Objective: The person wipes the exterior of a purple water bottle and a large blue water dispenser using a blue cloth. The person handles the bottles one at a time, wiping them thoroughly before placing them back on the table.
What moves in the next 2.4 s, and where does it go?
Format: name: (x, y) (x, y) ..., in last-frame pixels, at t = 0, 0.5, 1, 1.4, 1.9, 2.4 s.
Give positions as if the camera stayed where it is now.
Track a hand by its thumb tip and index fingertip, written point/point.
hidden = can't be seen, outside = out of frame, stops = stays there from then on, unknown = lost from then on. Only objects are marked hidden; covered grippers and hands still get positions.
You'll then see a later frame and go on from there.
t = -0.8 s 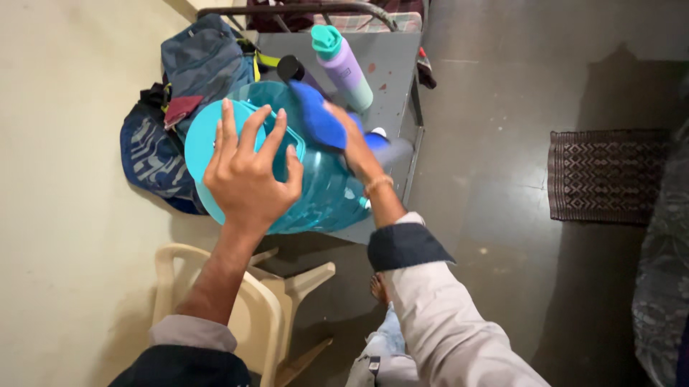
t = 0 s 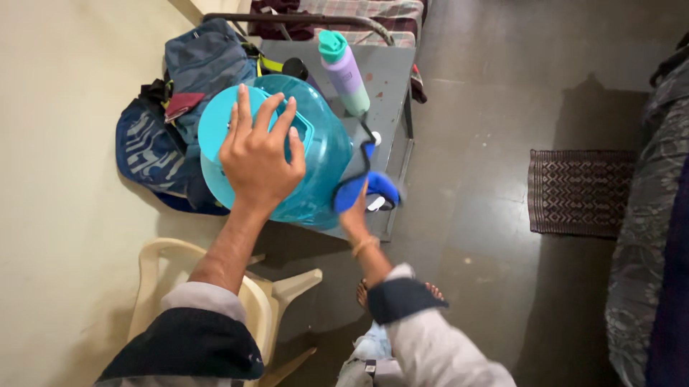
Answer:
blue and grey cloth: (364, 181) (362, 162) (302, 238) (204, 296) (222, 234) (209, 251)
large blue water dispenser: (280, 151) (270, 161) (259, 173) (232, 186) stops
left hand: (290, 134)/(292, 105) (294, 140)/(295, 111) (293, 155)/(288, 130) (154, 182)/(178, 194) (215, 200)/(230, 178) (191, 154)/(200, 129)
right hand: (343, 169)/(353, 152) (348, 155)/(347, 127) (312, 229)/(323, 224) (214, 267)/(226, 208) (177, 201)/(163, 175) (203, 190)/(206, 149)

